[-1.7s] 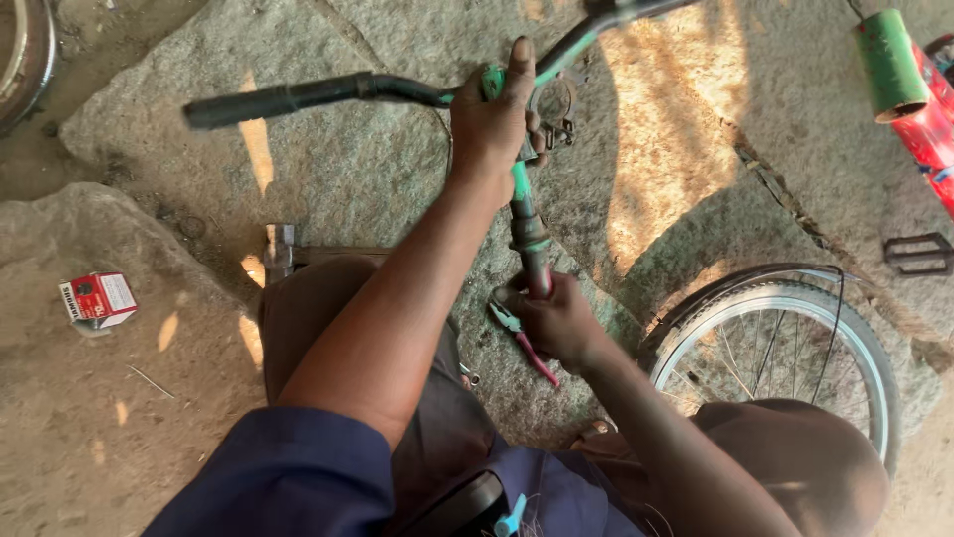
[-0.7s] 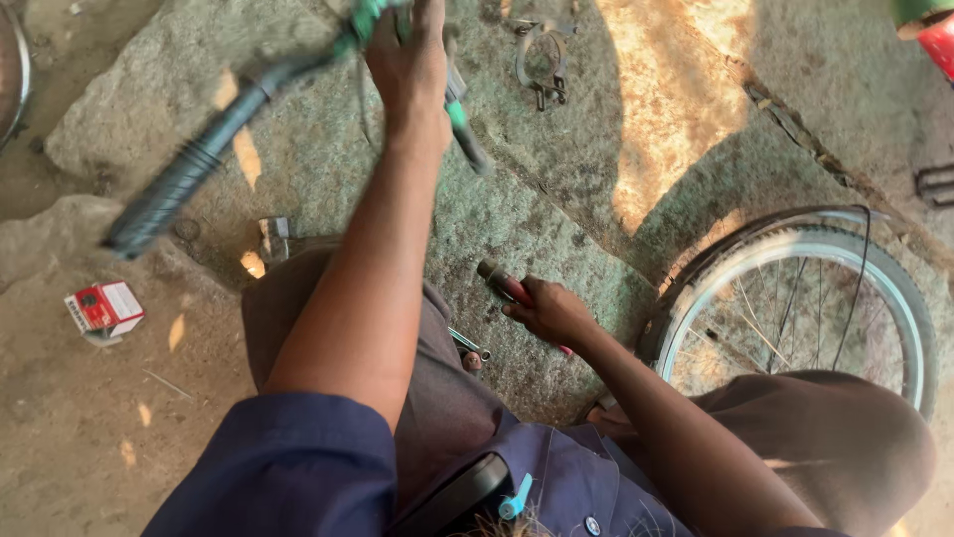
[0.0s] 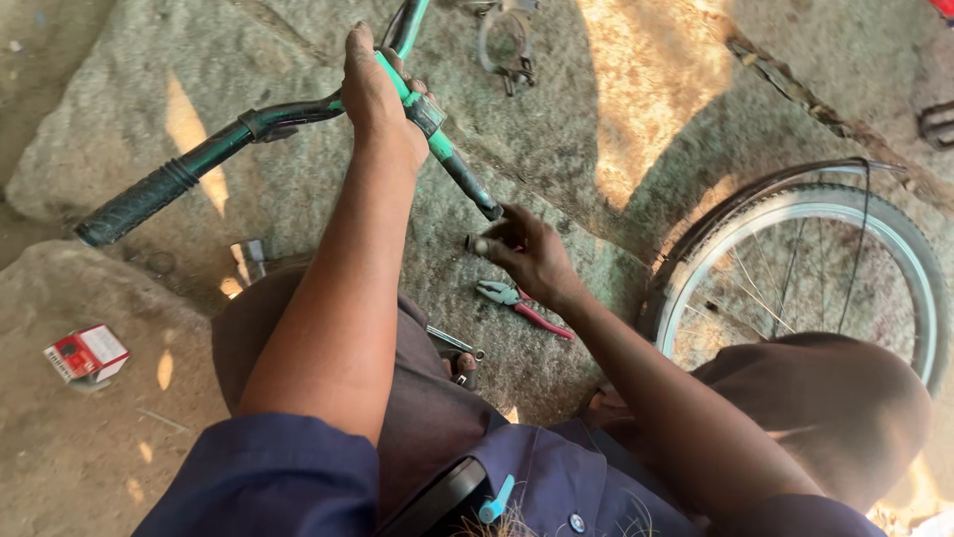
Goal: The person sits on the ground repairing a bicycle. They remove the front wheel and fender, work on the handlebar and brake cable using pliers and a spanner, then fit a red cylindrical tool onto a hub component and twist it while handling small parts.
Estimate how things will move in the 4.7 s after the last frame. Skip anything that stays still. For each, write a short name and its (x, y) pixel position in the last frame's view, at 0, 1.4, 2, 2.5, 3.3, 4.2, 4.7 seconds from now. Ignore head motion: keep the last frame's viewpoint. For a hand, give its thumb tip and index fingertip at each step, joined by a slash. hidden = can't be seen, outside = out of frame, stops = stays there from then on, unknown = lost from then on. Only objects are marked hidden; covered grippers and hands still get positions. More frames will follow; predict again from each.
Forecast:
green and black bicycle handlebar with stem: (388, 75) (424, 74) (429, 68) (431, 71) (420, 73) (420, 76) (406, 71)
left hand: (355, 26)/(388, 57) (402, 32)/(417, 38) (407, 32)/(422, 39) (411, 34)/(425, 44) (405, 36)/(427, 45) (403, 37)/(423, 55) (393, 37)/(411, 54)
right hand: (478, 249)/(492, 208) (464, 242)/(465, 217) (460, 245)/(464, 218) (460, 246)/(467, 212) (464, 241)/(473, 204) (464, 241)/(474, 201) (459, 235)/(470, 197)

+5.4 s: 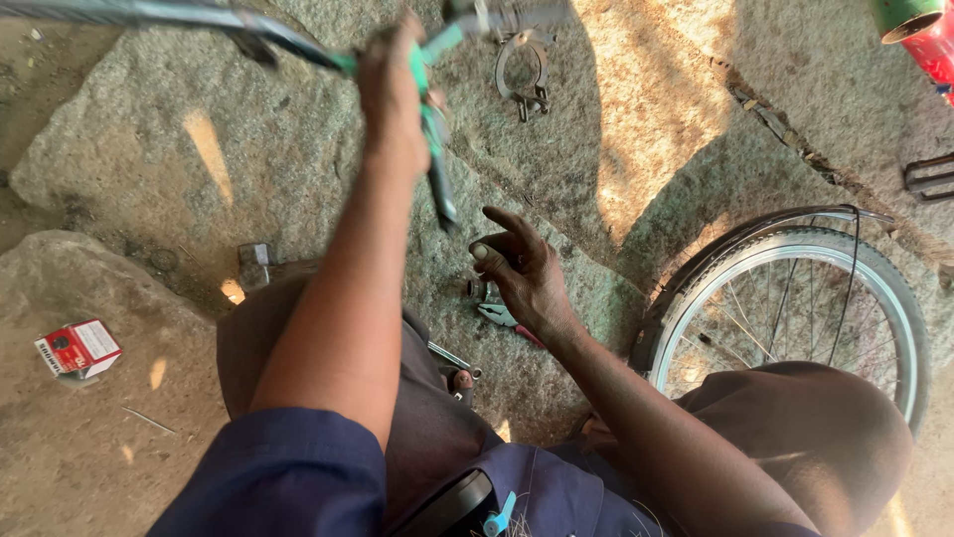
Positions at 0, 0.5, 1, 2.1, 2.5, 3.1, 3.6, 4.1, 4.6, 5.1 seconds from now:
green and black bicycle handlebar with stem: (416, 67) (315, 87) (283, 16) stops
red threaded metal tube: hidden (515, 289) (512, 294) (602, 239) (596, 228) (597, 227) (598, 225) (596, 227) (625, 243) (612, 225)
metal hex lock nut: (475, 288) (475, 289) (476, 289) (663, 194) (654, 167) (631, 155) (633, 155) (630, 159) (657, 163) (644, 148)
metal ring bracket with tab: hidden hidden hidden hidden (617, 155) (592, 146) (604, 138) (596, 151) (601, 153) (606, 154)
green-rimmed threaded bearing cup: hidden (486, 289) (488, 291) (564, 229) (607, 194) (606, 178) (607, 180) (603, 178) (638, 189) (618, 169)
left hand: (402, 19)/(416, 42) (426, 22)/(422, 50) unknown
right hand: (478, 253)/(489, 212) (517, 291)/(526, 268) (516, 315)/(517, 281) (564, 229)/(569, 234) (556, 229)/(560, 252) (561, 239)/(560, 241) (561, 240)/(555, 244) (558, 241)/(557, 249) (596, 261)/(571, 267) (579, 244)/(565, 241)

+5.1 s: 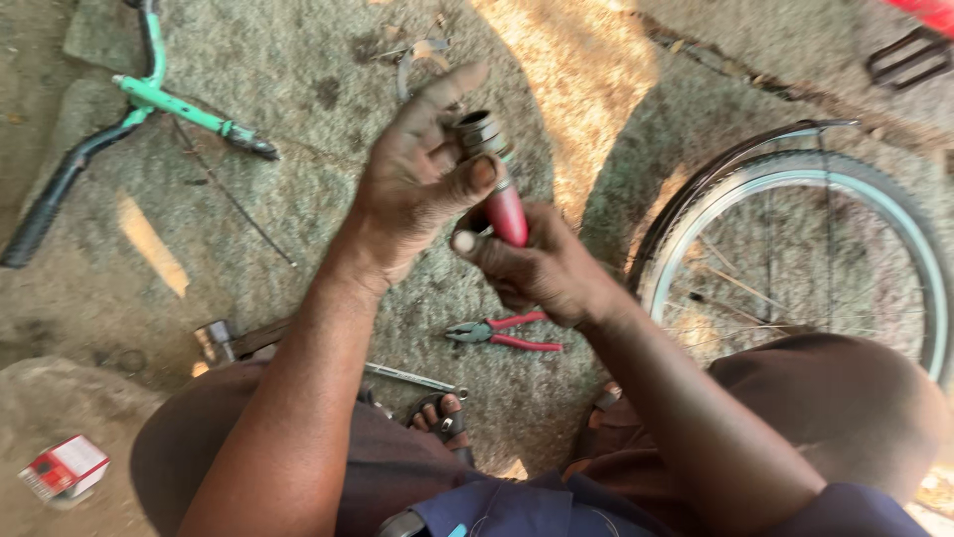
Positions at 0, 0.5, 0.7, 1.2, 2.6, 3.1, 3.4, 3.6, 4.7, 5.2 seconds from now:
red threaded metal tube: (507, 213) (512, 227) (510, 210) (512, 215) (514, 224) (481, 246) (482, 240) (488, 261) (518, 195) (510, 202)
metal hex lock nut: (477, 130) (486, 139) (480, 128) (481, 132) (485, 141) (434, 174) (432, 178) (438, 181) (450, 121) (427, 130)
metal ring bracket with tab: (450, 146) (455, 146) (455, 141) (447, 137) hidden hidden hidden hidden (502, 128) (484, 129)
green-rimmed threaded bearing cup: (493, 154) (506, 167) (505, 157) (500, 162) (504, 171) (460, 214) (466, 208) (465, 224) (505, 143) (500, 150)
left hand: (471, 182)/(472, 68) (473, 180)/(490, 83) (472, 185)/(476, 59) (462, 173)/(461, 51) (480, 158)/(505, 107) (488, 158)/(493, 185) (480, 138)/(489, 167) (469, 174)/(488, 199) (409, 105)/(451, 81) (461, 140)/(482, 131)
right hand: (470, 244)/(469, 242) (470, 258)/(463, 265) (467, 240)/(473, 235) (462, 242)/(464, 240) (463, 256)/(460, 244) (455, 281)/(461, 266) (468, 248)/(472, 218) (468, 312)/(459, 308) (471, 223)/(472, 210) (466, 233)/(464, 218)

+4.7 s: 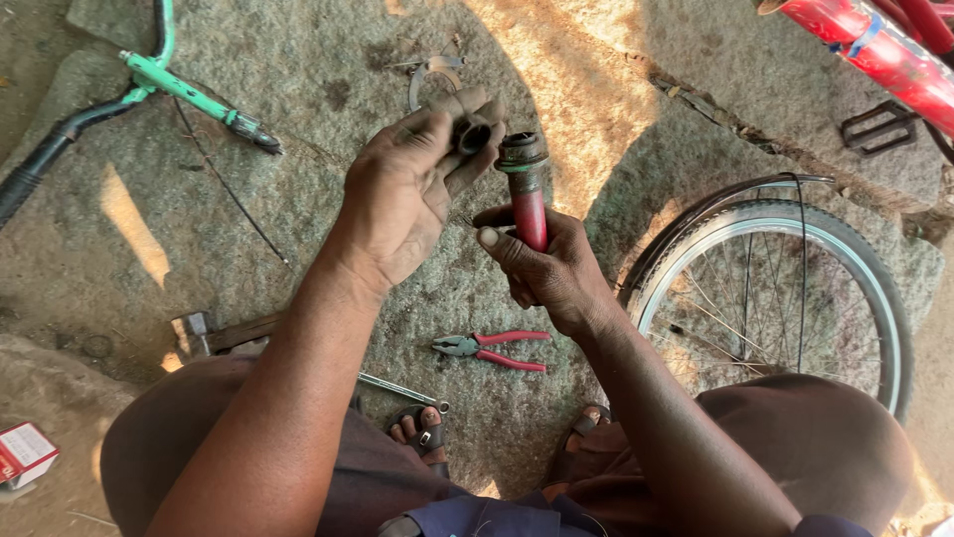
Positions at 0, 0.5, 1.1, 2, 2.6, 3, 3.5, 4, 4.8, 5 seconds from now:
red threaded metal tube: (529, 213) (521, 220) (537, 211) (512, 211) (496, 279) (512, 282) (501, 284) (514, 279) (532, 280) (532, 276)
metal hex lock nut: (474, 136) (451, 142) (423, 150) hidden hidden hidden hidden hidden hidden outside
metal ring bracket with tab: (520, 148) (505, 147) (472, 134) hidden hidden hidden hidden hidden outside outside
green-rimmed threaded bearing cup: (522, 163) (516, 168) (530, 156) (490, 150) hidden hidden hidden hidden hidden hidden
left hand: (438, 116)/(479, 98) (483, 155)/(501, 149) (499, 172)/(481, 122) (483, 152)/(487, 166) (450, 139)/(444, 144) (460, 231)/(449, 220) (466, 265)/(470, 249) outside (15, 384)/outside (30, 403)/outside
right hand: (482, 236)/(481, 224) (476, 246)/(473, 231) (488, 227)/(490, 219) (505, 235)/(494, 217) (497, 285)/(500, 279) (509, 280)/(524, 292) (504, 286)/(528, 289) (494, 278)/(536, 283) (519, 282)/(547, 276) (523, 279)/(550, 274)

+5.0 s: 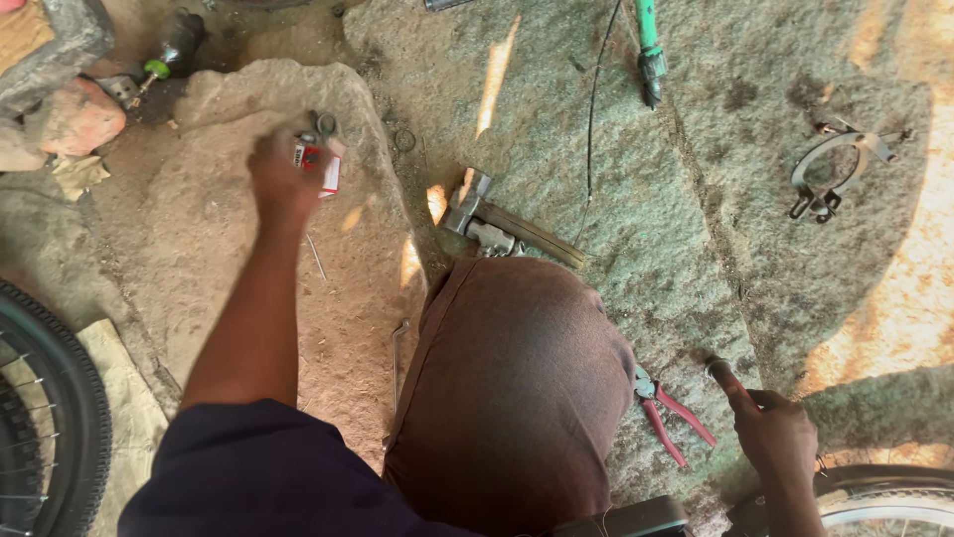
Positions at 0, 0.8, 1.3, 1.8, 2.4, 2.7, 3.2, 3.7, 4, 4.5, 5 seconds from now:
red threaded metal tube: (733, 388) (753, 369) (908, 394) (899, 414) (902, 414) (918, 421) (920, 421) (896, 419) (859, 378) (849, 377) (868, 388)
green-rimmed threaded bearing cup: hidden hidden outside outside outside outside outside (903, 312) (948, 321) outside (932, 315)
left hand: (331, 148)/(305, 123) (424, 66)/(396, 66) outside (930, 337)/outside (929, 344)/outside (950, 344)/outside (945, 344)/outside outside outside/(951, 222) outside (941, 324)/(938, 236)
right hand: (728, 385)/(748, 400) (766, 368)/(753, 382) outside/(893, 380) outside/(881, 393) outside/(882, 392) outside/(890, 391) outside/(893, 381) (949, 446)/(876, 390) (907, 429)/(845, 372) (895, 430)/(845, 362) (908, 433)/(875, 377)

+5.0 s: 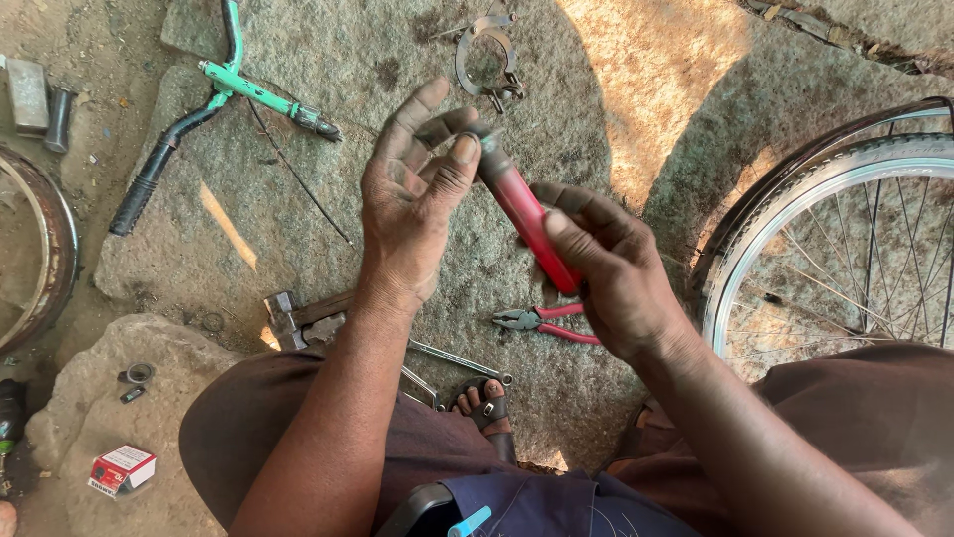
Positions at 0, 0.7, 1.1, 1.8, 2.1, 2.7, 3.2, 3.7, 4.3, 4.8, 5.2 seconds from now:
red threaded metal tube: (526, 213) (534, 226) (530, 225) (530, 203) (541, 214) (537, 202) (530, 213) (540, 215) (553, 208) (551, 205) (553, 197)
green-rimmed threaded bearing cup: (484, 142) (467, 163) (466, 162) (479, 144) (473, 137) (483, 135) (478, 147) (478, 143) (488, 125) (486, 128) (471, 124)
left hand: (471, 152)/(442, 89) (448, 151)/(464, 97) (447, 148)/(466, 93) (472, 154)/(472, 98) (440, 163)/(470, 104) (475, 143)/(467, 89) (468, 139)/(474, 99) (457, 155)/(472, 100) (466, 157)/(478, 100) (485, 142)/(478, 97) (496, 139)/(495, 98)
right hand: (556, 225)/(540, 195) (563, 218)/(513, 215) (568, 218)/(535, 207) (565, 222)/(561, 191) (585, 205)/(521, 205) (557, 230)/(563, 171) (564, 241)/(557, 203) (577, 224)/(545, 201) (589, 212)/(546, 200) (566, 226)/(570, 176) (598, 227)/(575, 216)

